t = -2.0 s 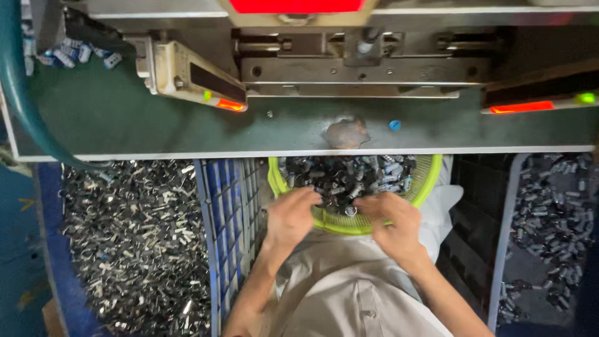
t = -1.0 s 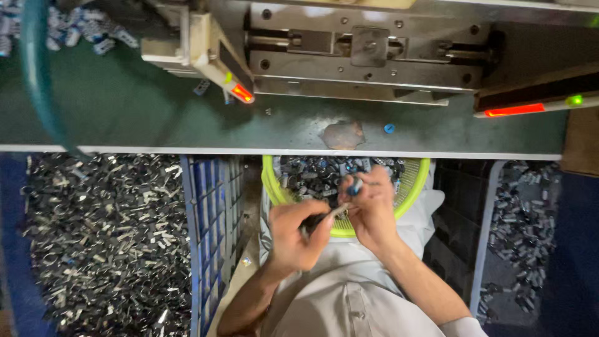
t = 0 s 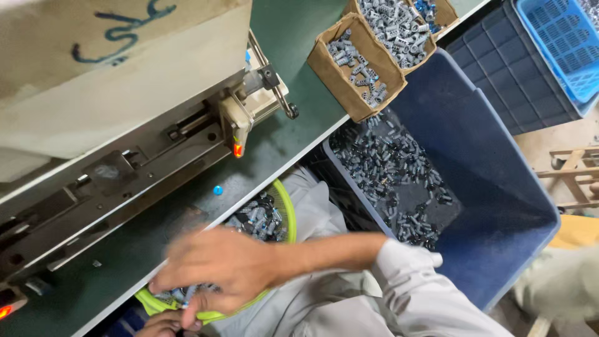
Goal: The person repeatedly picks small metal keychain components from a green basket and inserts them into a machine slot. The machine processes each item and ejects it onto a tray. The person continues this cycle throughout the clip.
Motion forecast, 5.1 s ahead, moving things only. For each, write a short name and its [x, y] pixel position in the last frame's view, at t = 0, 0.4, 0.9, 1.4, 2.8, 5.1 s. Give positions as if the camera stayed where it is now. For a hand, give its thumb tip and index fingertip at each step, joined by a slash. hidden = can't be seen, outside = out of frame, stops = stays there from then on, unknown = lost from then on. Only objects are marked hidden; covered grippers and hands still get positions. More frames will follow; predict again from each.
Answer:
grey and blue keychain component: [190, 296] [208, 291] [239, 222] [122, 154] hidden hidden
left hand: [183, 309]/[165, 319] [201, 302]/[197, 297] outside [208, 296]/[204, 294] [220, 287]/[217, 275] [232, 260]/[233, 249]
right hand: [196, 292]/[172, 279] [224, 286]/[210, 286] [245, 212]/[246, 205] [149, 142]/[134, 150] [246, 251]/[249, 237] unknown

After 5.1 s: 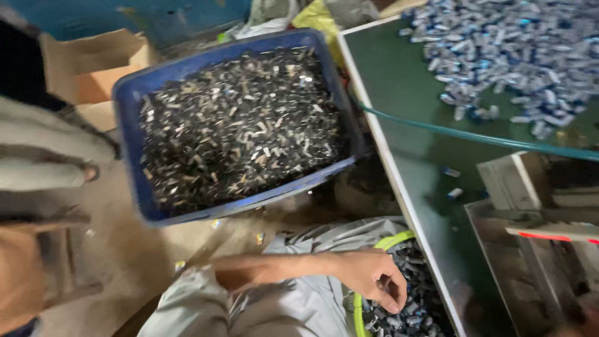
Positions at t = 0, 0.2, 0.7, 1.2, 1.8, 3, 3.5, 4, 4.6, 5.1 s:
grey and blue keychain component: hidden hidden hidden hidden [376, 307] [561, 330] hidden hidden hidden hidden
grey and blue keychain component: hidden hidden hidden hidden hidden outside [560, 306] [558, 312] [558, 312] hidden
black strap with metal key ring: hidden hidden hidden hidden hidden [359, 310] [355, 293] hidden hidden hidden
grey and blue keychain component: hidden hidden hidden hidden hidden hidden hidden [370, 323] outside [550, 298]
left hand: [393, 311]/[395, 310] [388, 293]/[390, 293] [359, 265]/[359, 262] [367, 267]/[364, 264] [371, 302]/[387, 297] [372, 321]/[374, 318] [370, 303]/[365, 310] [381, 316]/[382, 305] [302, 263]/[311, 265] [376, 302]/[388, 300]

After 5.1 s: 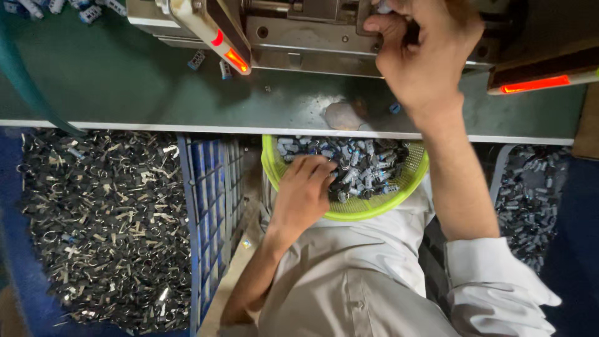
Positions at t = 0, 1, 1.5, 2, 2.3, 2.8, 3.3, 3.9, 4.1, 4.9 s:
grey and blue keychain component: [384, 7] [374, 18] hidden hidden hidden hidden hidden hidden hidden hidden
grey and blue keychain component: hidden [348, 183] [351, 187] [370, 25] [360, 13] [364, 16] [364, 16] hidden hidden hidden
grey and blue keychain component: hidden hidden hidden hidden hidden [332, 194] [345, 184] [372, 54] [366, 14] [379, 18]
black strap with metal key ring: hidden hidden hidden hidden hidden [325, 193] [333, 189] [309, 188] [294, 204] hidden
left hand: [331, 177]/[333, 166] [340, 191]/[337, 178] [330, 205]/[334, 196] [282, 185]/[284, 176] [320, 162]/[333, 142] [318, 206]/[331, 205] [336, 193]/[332, 186] [307, 189]/[312, 182] [291, 204]/[307, 204] [320, 199]/[314, 190]
right hand: [390, 7]/[387, 2] [362, 182]/[368, 178] [349, 186]/[368, 176] [393, 48]/[390, 35] [376, 26]/[367, 6] [337, 198]/[331, 185] [348, 189]/[359, 181] [390, 69]/[395, 51] [388, 15]/[387, 5] [334, 188]/[332, 182]

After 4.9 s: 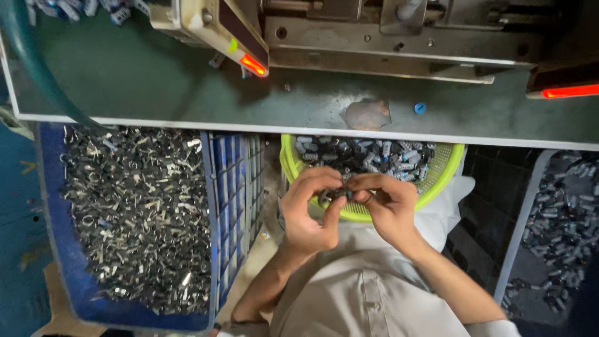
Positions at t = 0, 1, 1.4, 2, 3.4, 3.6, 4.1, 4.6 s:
grey and blue keychain component: [341, 194] hidden hidden [398, 11] hidden hidden hidden hidden
left hand: [337, 200]/[331, 191] [346, 180]/[348, 172] [351, 164]/[354, 162] [353, 196]/[361, 188] [350, 184]/[351, 198] [347, 173]/[352, 179] [365, 177]/[368, 186] [376, 188]/[370, 171]
right hand: [352, 188]/[351, 181] [422, 12]/[421, 3] [421, 37]/[409, 21] [376, 188]/[387, 178] [402, 97]/[400, 96] [361, 176]/[358, 167] [368, 182]/[370, 164] [397, 161]/[401, 161]

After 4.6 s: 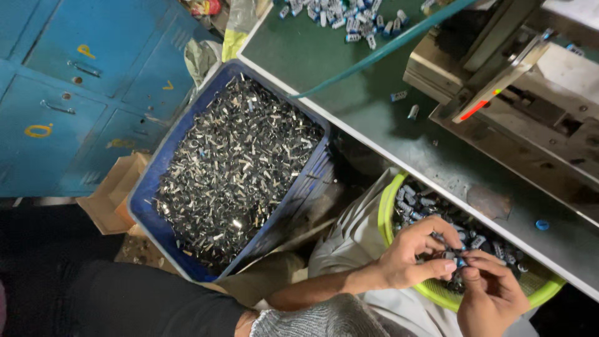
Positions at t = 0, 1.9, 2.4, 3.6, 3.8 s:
grey and blue keychain component: hidden hidden [470, 262] [588, 135] [573, 135]
right hand: [467, 264]/[472, 267] [430, 252]/[435, 250] [468, 268]/[475, 268] [597, 139]/outside [587, 151]/[587, 137]

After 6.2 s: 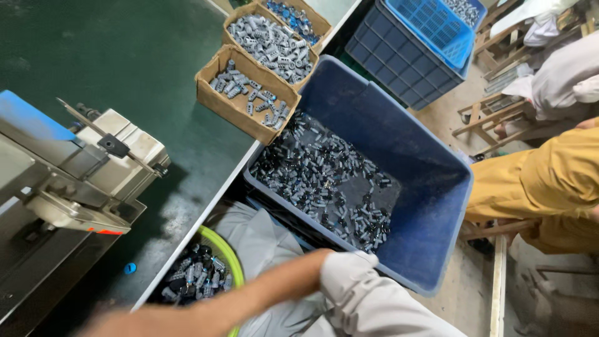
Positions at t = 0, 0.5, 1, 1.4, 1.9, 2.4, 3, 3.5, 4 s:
grey and blue keychain component: hidden hidden hidden hidden hidden [209, 307] [203, 251] [17, 246] [23, 241]
right hand: outside outside outside [42, 255]/[1, 269] [188, 275]/[174, 282] [211, 305]/[193, 305] [195, 262]/[202, 247] [18, 240]/outside [206, 312]/[194, 317]

